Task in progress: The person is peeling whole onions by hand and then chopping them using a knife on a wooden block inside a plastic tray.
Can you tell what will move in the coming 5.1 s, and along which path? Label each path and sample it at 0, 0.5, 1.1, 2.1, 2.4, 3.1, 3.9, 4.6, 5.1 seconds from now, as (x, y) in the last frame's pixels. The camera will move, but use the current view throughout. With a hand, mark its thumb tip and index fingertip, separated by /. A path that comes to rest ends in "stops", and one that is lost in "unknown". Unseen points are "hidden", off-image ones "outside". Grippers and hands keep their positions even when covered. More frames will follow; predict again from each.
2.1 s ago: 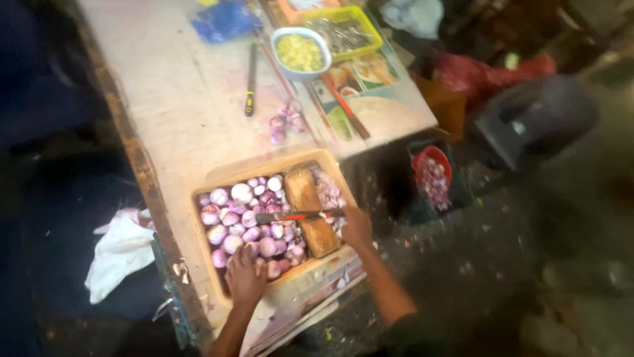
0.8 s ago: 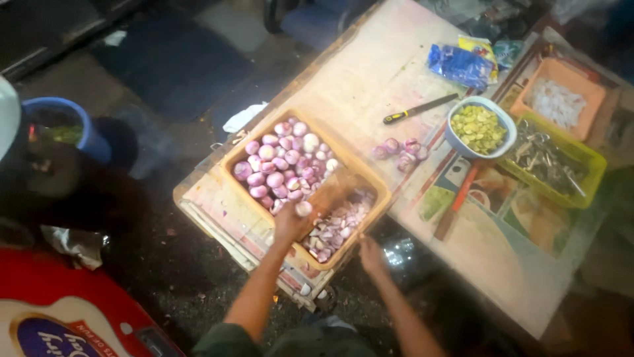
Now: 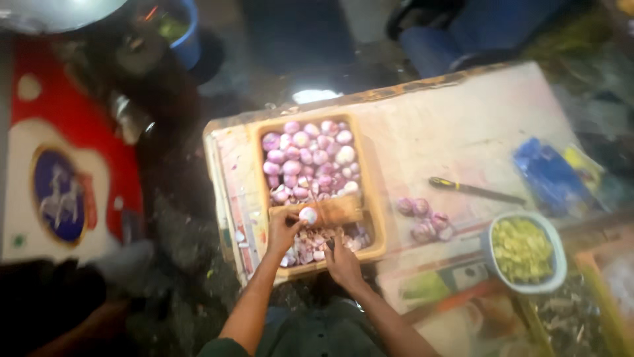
long red-and-black knife: (325, 226) (316, 223) (311, 211) (321, 201) (324, 210) (332, 199) (338, 203) (339, 207) (340, 211)
wooden chopping block: (319, 213) (319, 213) (319, 213) (319, 213) (313, 210) (316, 208) (307, 208) stops
peeled red onion: (308, 215) (307, 215) (307, 214) (318, 214) (311, 212) (314, 204) (327, 199) stops
left hand: (305, 221)/(299, 218) (303, 217)/(298, 216) (304, 216)/(299, 215) (318, 217)/(322, 209) (309, 223)/(302, 199) (311, 222)/(294, 205) (333, 199)/(330, 198) stops
right hand: (325, 248)/(340, 229) (324, 250)/(331, 233) (326, 248)/(330, 231) (333, 234)/(339, 230) (333, 232)/(341, 227) (337, 227)/(346, 216) (356, 241)/(361, 229) (342, 231)/(345, 227) (353, 245)/(355, 224)

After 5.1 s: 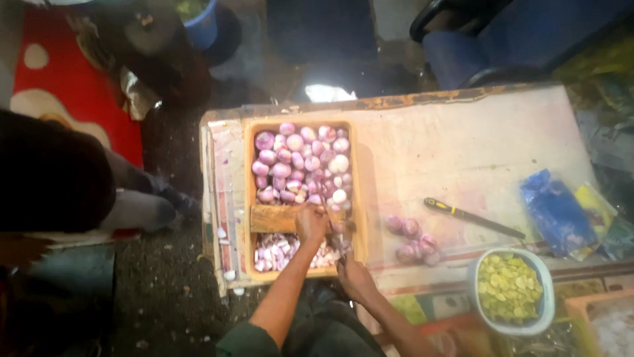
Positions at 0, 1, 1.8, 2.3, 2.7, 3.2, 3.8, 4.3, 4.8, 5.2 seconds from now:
long red-and-black knife: (332, 226) (330, 218) (329, 217) (323, 205) (325, 213) (327, 220) (327, 228) (324, 227) (326, 230) (320, 224)
peeled red onion: (321, 211) (321, 211) (320, 211) (320, 208) (320, 211) (320, 214) (317, 217) (314, 217) (317, 221) (317, 225)
left hand: (327, 214)/(321, 215) (324, 211)/(319, 211) (323, 215)/(319, 214) (324, 212)/(319, 213) (324, 215)/(318, 215) (323, 216)/(318, 214) (321, 215)/(317, 216) (318, 215)/(313, 214) (317, 221)/(311, 222) (318, 225)/(313, 226)
right hand: (339, 264)/(345, 242) (335, 255)/(345, 238) (334, 257)/(340, 240) (328, 246)/(332, 226) (327, 244)/(333, 233) (331, 249)/(337, 246) (332, 257)/(340, 248) (331, 252)/(333, 235) (347, 266)/(341, 250) (337, 256)/(341, 249)

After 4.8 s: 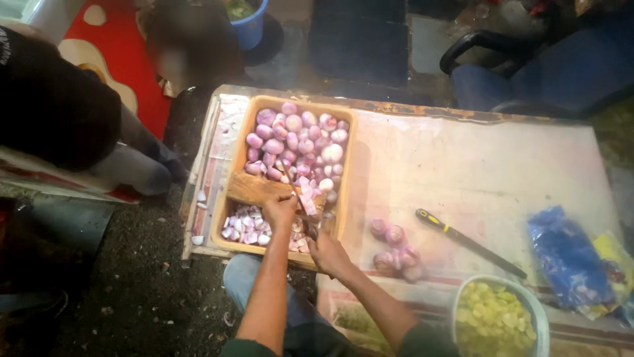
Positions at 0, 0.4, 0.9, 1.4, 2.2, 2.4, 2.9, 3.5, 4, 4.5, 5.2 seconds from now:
long red-and-black knife: (298, 200) (296, 198) (301, 206) (312, 208) (313, 210) (314, 209) (328, 202) (329, 210) (320, 206) (309, 211) (305, 205)
right hand: (310, 240)/(310, 226) (305, 234)/(312, 230) (304, 237)/(310, 222) (322, 246)/(331, 239) (325, 245)/(333, 235) (326, 245)/(335, 240) (335, 240)/(343, 239) (333, 244)/(341, 244) (330, 247)/(337, 242) (323, 245)/(328, 229) (321, 238)/(327, 232)

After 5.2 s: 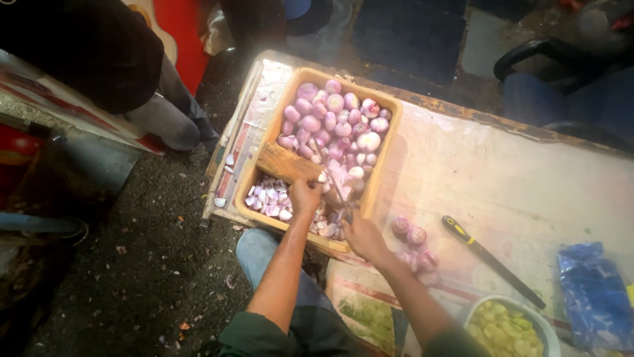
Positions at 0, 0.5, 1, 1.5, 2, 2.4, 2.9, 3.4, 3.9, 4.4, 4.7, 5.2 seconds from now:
long red-and-black knife: (335, 186) (330, 182) (328, 182) (387, 176) (360, 166) (362, 190) (393, 167) (422, 147) (419, 147) (413, 147) (408, 146) (376, 170)
yellow-orange plastic tray of onions: (320, 159) (320, 159) (320, 159) (320, 159) (320, 159) (320, 159) (328, 148) (347, 168) stops
peeled red onion: (322, 178) (323, 179) (323, 179) (350, 180) hidden hidden hidden hidden hidden hidden hidden hidden
peeled red onion: hidden hidden hidden hidden hidden hidden hidden hidden hidden (354, 146) (360, 163) (356, 184)
left hand: (321, 185)/(317, 179) (322, 183)/(317, 180) (321, 184)/(316, 181) (349, 196)/(352, 180) (330, 186)/(325, 183) (312, 174)/(306, 166) (261, 167)/(259, 165) (297, 187)/(284, 184) (331, 145)/(320, 134) (359, 157)/(353, 135) (366, 177)/(354, 154) (353, 199)/(347, 181)
right hand: (344, 222)/(351, 218) (341, 224)/(347, 210) (333, 222)/(342, 208) (379, 221)/(383, 220) (369, 210)/(379, 207) (361, 217)/(366, 215) (380, 206)/(394, 198) (414, 191)/(428, 185) (413, 186)/(424, 183) (412, 185)/(424, 184) (415, 184)/(419, 187) (386, 222)/(392, 204)

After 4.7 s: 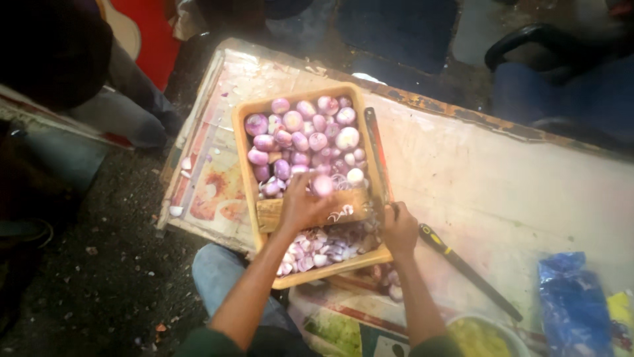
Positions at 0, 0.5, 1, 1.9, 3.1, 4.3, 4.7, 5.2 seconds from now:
long red-and-black knife: (379, 161) (339, 193) (318, 206) (299, 209) (301, 218) (290, 200) (291, 207) (287, 209)
peeled red onion: (322, 184) (317, 209) (318, 212) (296, 221) stops
left hand: (330, 200)/(316, 174) (314, 225)/(307, 206) (313, 223)/(305, 209) (299, 221)/(295, 215) (297, 219)/(291, 220) (296, 218)/(289, 216) stops
right hand: (385, 205)/(391, 207) (349, 252)/(357, 231) (337, 263)/(346, 248) (313, 254)/(325, 243) (317, 269)/(329, 261) (305, 246)/(308, 235) (307, 257)/(314, 239) (301, 255)/(308, 241)

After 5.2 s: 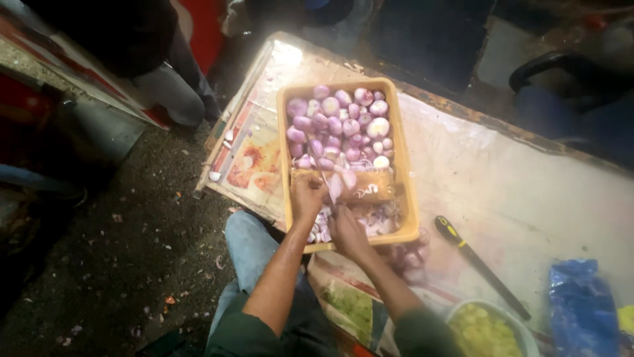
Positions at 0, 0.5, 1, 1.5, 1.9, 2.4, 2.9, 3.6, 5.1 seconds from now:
long red-and-black knife: (321, 177) (320, 173) (323, 183) (323, 182) (320, 172) (326, 174) (326, 176) (324, 180) (383, 181)
left hand: (325, 186)/(319, 184) (324, 186)/(319, 183) (322, 185)/(318, 182) (321, 185)/(316, 184) (322, 185)/(316, 183) (325, 185)/(320, 184) (323, 185)/(316, 184) (323, 185)/(316, 185) (328, 187)/(332, 175)
right hand: (329, 218)/(336, 208) (330, 218)/(338, 206) (333, 222)/(341, 208) (334, 228)/(344, 212) (326, 217)/(333, 211) (332, 217)/(342, 210) (328, 212)/(335, 199) (332, 225)/(339, 214) (380, 233)/(376, 235)

